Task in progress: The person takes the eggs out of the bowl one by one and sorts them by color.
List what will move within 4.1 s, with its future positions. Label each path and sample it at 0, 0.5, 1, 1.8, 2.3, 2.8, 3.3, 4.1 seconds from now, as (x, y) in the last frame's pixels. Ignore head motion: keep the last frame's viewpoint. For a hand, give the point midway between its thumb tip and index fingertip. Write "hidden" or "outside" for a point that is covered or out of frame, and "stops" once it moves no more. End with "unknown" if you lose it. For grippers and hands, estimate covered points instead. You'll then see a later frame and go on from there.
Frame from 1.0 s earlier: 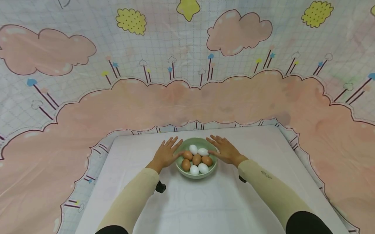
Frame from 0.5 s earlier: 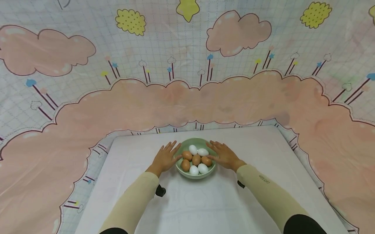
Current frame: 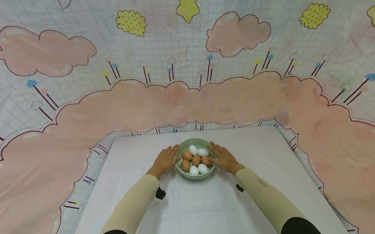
right hand: (204, 152) (205, 152) (206, 151) (207, 150) (205, 147) (198, 156) (199, 157) (198, 160)

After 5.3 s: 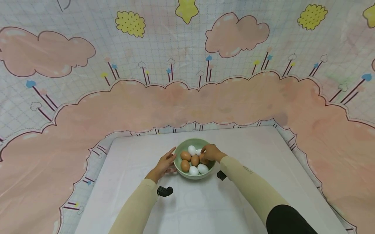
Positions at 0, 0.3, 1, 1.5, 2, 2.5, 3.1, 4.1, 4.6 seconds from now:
brown egg: (204, 159) (204, 157) (207, 149) (211, 147) (214, 146) (217, 146) (224, 148) (230, 152) (230, 153)
right hand: (198, 156) (198, 154) (202, 146) (206, 143) (208, 142) (213, 143) (219, 145) (225, 149) (225, 150)

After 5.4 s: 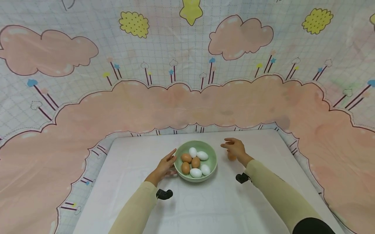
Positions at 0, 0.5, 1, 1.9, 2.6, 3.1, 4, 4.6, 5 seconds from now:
brown egg: (196, 162) (196, 162) (196, 162) (196, 162) (196, 163) (196, 162) (198, 157) (205, 151) (213, 143)
right hand: (219, 142) (200, 148) (193, 156) (192, 158) (191, 160) (191, 160) (193, 155) (200, 149) (209, 141)

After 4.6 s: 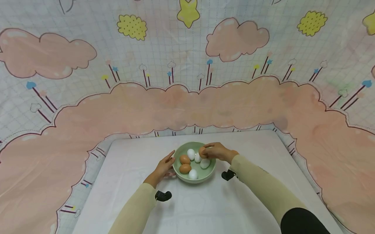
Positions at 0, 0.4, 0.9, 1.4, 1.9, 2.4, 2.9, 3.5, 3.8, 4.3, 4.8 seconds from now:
brown egg: (203, 152) (211, 144) (225, 142) (237, 144) (243, 149) (242, 154) stops
right hand: (199, 150) (207, 142) (221, 140) (233, 142) (239, 147) (238, 151) (237, 152) (233, 144) (218, 142) (191, 152) (178, 163)

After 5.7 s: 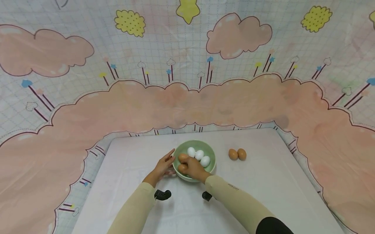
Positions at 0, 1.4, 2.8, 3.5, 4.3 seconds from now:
brown egg: (183, 168) (186, 163) (211, 150) (226, 146) (248, 145)
right hand: (178, 166) (180, 160) (207, 146) (222, 143) (244, 142)

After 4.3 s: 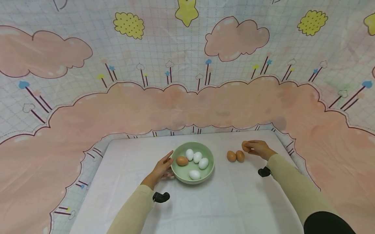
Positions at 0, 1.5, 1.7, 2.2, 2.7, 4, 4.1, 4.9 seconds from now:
brown egg: (246, 146) (249, 155) stops
right hand: (242, 143) (246, 153) (245, 153) (247, 146) (211, 140) (175, 159) stops

